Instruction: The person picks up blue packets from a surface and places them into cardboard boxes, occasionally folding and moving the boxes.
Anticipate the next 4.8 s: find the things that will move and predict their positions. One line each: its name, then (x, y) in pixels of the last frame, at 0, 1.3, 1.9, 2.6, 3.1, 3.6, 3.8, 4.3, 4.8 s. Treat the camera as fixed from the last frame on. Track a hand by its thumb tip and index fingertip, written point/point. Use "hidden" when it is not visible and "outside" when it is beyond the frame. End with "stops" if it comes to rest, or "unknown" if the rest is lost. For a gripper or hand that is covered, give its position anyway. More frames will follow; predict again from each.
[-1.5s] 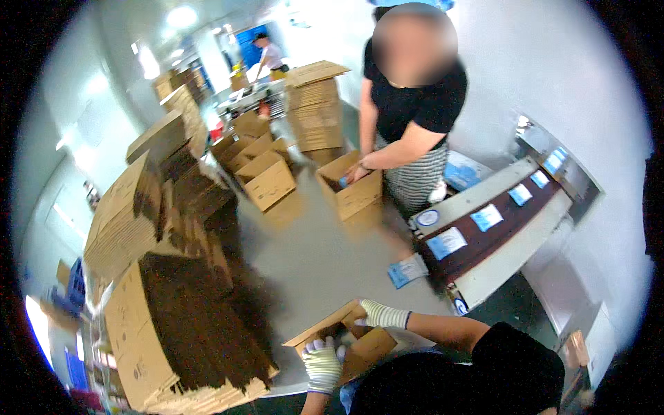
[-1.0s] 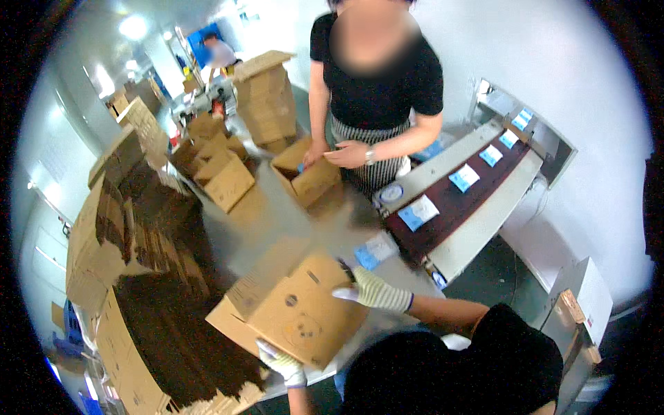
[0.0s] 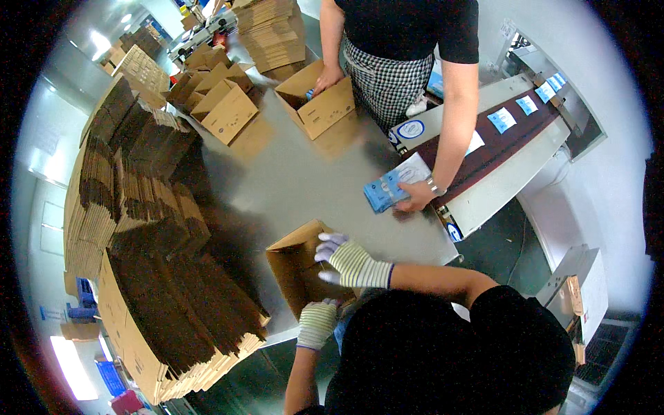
brown cardboard box: (306, 270) (295, 262) (290, 267) (291, 266) (294, 267) (295, 261) (293, 268) (304, 267) (299, 267)
bunch of blue packets: hidden (392, 188) (392, 188) (392, 188) (391, 191) (380, 256) (368, 268) (315, 278) (321, 276)
left hand: (336, 311)/(332, 309) (329, 310)/(321, 309) (327, 306)/(315, 308) (325, 306)/(315, 308) (326, 307)/(316, 308) (328, 303)/(317, 301) (331, 305)/(324, 300) (341, 307)/(338, 303) (342, 309)/(337, 309)
right hand: (323, 280)/(321, 265) (319, 279)/(317, 271) (310, 283)/(309, 276) (322, 262)/(317, 247) (395, 177)/(387, 171) (390, 261)/(380, 238) (379, 288)/(365, 258) (321, 290)/(316, 284) (342, 310)/(330, 301)

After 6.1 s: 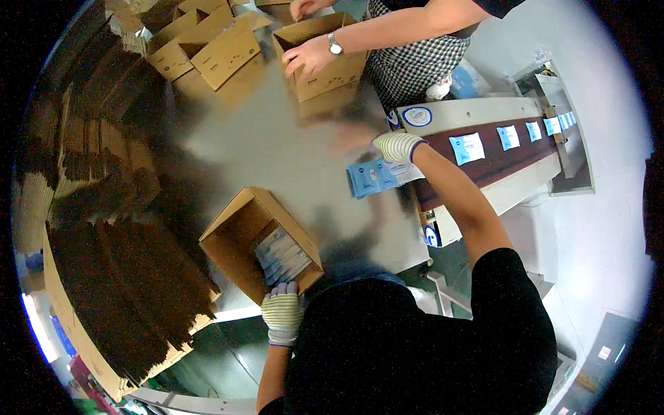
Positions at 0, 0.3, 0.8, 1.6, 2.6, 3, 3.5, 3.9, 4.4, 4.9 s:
brown cardboard box: (259, 245) (262, 247) (255, 258) (265, 254) (276, 254) (272, 254) (267, 254) (263, 262) (278, 245) (269, 266)
bunch of blue packets: (378, 176) (380, 183) (336, 257) (273, 247) (274, 248) (274, 248) (274, 248) (274, 248) hidden hidden
bunch of blue packets: hidden hidden (376, 181) (376, 181) (376, 181) (375, 180) (361, 211) (357, 233) (245, 246) (269, 232)
left hand: (301, 296)/(293, 287) (301, 293)/(295, 285) (302, 293)/(297, 290) (311, 296)/(309, 289) (307, 296)/(301, 294) (307, 297)/(299, 291) (303, 297)/(295, 294) (303, 295)/(293, 287) (299, 229)/(288, 213) (286, 253)/(283, 242)
right hand: (387, 158)/(382, 151) (380, 177)/(379, 172) (343, 274)/(332, 238) (277, 247)/(268, 234) (390, 187)/(387, 173) (389, 160)/(387, 155) (363, 213)/(364, 203) (362, 250)/(370, 241) (262, 243)/(240, 225) (320, 300)/(306, 287)

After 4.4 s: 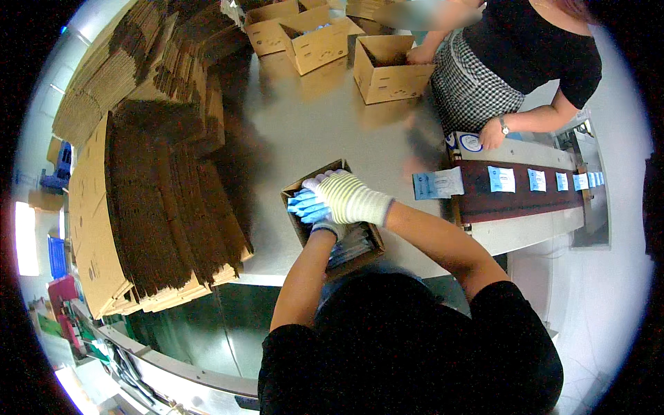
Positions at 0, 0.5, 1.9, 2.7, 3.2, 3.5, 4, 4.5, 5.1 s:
brown cardboard box: (332, 220) (332, 224) (245, 51) stops
brown cardboard box: (93, 223) (93, 223) (90, 212) (87, 195) (349, 187) (355, 224) (351, 239) (329, 237) (333, 244)
bunch of blue packets: (310, 204) (330, 203) hidden hidden hidden hidden hidden hidden hidden
left hand: (355, 211)/(347, 196) (341, 226)/(339, 217) (132, 252)/(106, 261) (122, 254)/(111, 261) (222, 371)/(190, 336) (276, 327)/(286, 280) (288, 273)/(286, 264) (288, 266)/(270, 249) (322, 241)/(310, 226)
right hand: (328, 205)/(312, 184) (366, 269)/(357, 254) (364, 256)/(364, 241) (369, 264)/(367, 250) (411, 179)/(408, 165) (427, 181)/(419, 170) (406, 190)/(415, 181) (374, 229)/(371, 196) (353, 220)/(357, 191)

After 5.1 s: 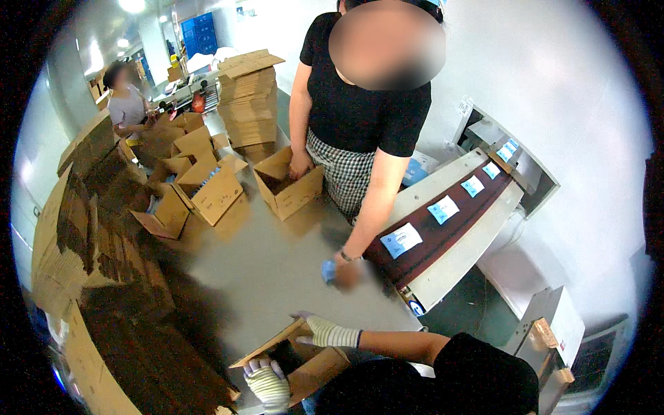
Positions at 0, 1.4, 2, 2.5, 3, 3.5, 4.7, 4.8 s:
brown cardboard box: (296, 363) (257, 370) (255, 358) (260, 355) (251, 359) (266, 362) (270, 357) (269, 356)
left hand: (280, 367)/(264, 359) (248, 403)/(234, 400) (285, 390)/(281, 390) (287, 387)/(286, 386) (286, 391)/(279, 388) (304, 391)/(297, 391) (319, 380)/(310, 379) (318, 383)/(310, 378)
right hand: (298, 339)/(291, 315) (293, 385)/(285, 373) (322, 363)/(318, 351) outside/(318, 411) (349, 365)/(351, 364) (365, 346)/(369, 345) (299, 359)/(286, 347) (299, 359)/(287, 348)

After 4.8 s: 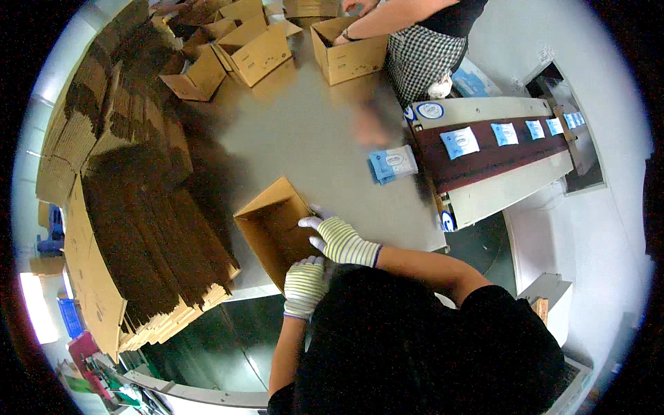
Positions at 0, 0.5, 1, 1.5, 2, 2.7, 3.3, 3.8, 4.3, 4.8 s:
bunch of blue packets: (392, 164) (392, 164) (391, 164) (380, 210) (351, 208) (307, 241) stops
bunch of blue packets: hidden hidden hidden hidden (392, 164) (392, 164) (392, 164) (393, 161) (393, 165) (371, 229)
left hand: (328, 274)/(321, 265) (308, 285)/(300, 282) (309, 282)/(301, 279) (309, 279)/(303, 275) (317, 277)/(315, 278) (325, 278)/(323, 278) (309, 272)/(307, 270) (317, 274)/(310, 271) stops
right hand: (315, 240)/(304, 224) (310, 243)/(305, 216) (396, 154)/(392, 142) (389, 218)/(383, 198) (353, 229)/(350, 201) (312, 254)/(305, 248) (362, 218)/(352, 202) (409, 165)/(407, 155) (398, 162)/(396, 155) (379, 236)/(374, 214)

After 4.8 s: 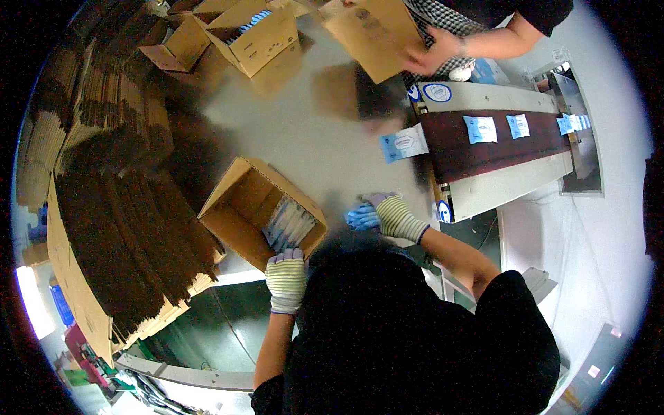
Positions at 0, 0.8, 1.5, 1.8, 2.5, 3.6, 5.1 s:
brown cardboard box: (262, 215) (271, 214) (268, 211) (277, 214) (278, 213) (276, 213) (274, 205)
bunch of blue packets: (366, 216) (253, 221) (282, 209) stops
bunch of blue packets: (403, 144) (403, 144) (403, 144) (403, 144) (396, 141) (367, 220) (251, 207)
left hand: (306, 261)/(299, 256) (314, 260)/(312, 258) (313, 260)/(311, 253) (311, 264)/(310, 261) (309, 265)/(308, 261) (311, 262)/(309, 260) (316, 258)/(314, 254)
right hand: (373, 222)/(369, 198) (267, 212)/(257, 202) (282, 255)/(260, 227) (321, 220)/(313, 195) (382, 160)/(382, 149) (370, 227)/(369, 208) (259, 198)/(248, 182)

